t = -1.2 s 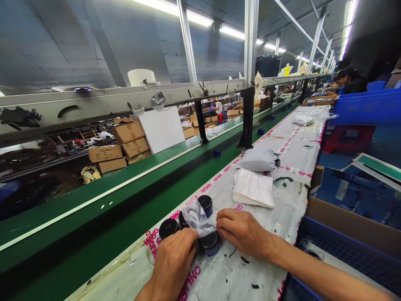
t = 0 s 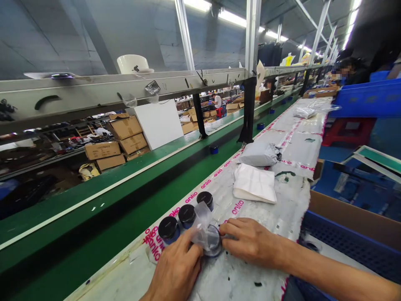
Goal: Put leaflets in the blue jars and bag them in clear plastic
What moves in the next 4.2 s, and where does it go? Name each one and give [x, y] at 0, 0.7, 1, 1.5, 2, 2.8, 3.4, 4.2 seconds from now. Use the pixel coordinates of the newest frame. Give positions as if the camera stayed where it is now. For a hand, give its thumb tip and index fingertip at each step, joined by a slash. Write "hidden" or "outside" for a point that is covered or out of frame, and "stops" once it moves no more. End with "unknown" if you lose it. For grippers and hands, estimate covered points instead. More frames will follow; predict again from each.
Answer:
blue jar with black lid: [212, 240] [213, 238] [210, 235] [212, 231] [214, 223] [217, 176] stops
small clear plastic bag: [206, 229] [207, 231] [209, 231] [210, 228] [214, 224] [215, 175] stops
left hand: [191, 254]/[201, 256] [193, 256]/[202, 256] [194, 256]/[202, 259] [204, 242]/[204, 247] [197, 222]/[199, 218] [211, 166]/[210, 171] [214, 181]/[212, 188] [249, 200]/[252, 191]
right hand: [227, 239]/[228, 247] [229, 251]/[215, 222] [223, 258]/[217, 232] [217, 242]/[219, 232] [230, 204]/[233, 214] [242, 165]/[240, 169] [247, 187]/[246, 188] [248, 180]/[249, 185]

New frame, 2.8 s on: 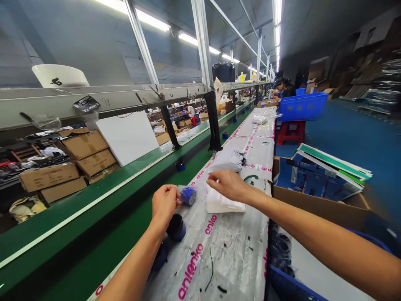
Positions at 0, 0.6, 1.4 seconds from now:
left hand: [179, 186]/[180, 191] [179, 208]/[179, 215] [220, 219]/[223, 207]
right hand: [210, 181]/[210, 184] [218, 202]/[218, 204] [219, 195]/[221, 200]

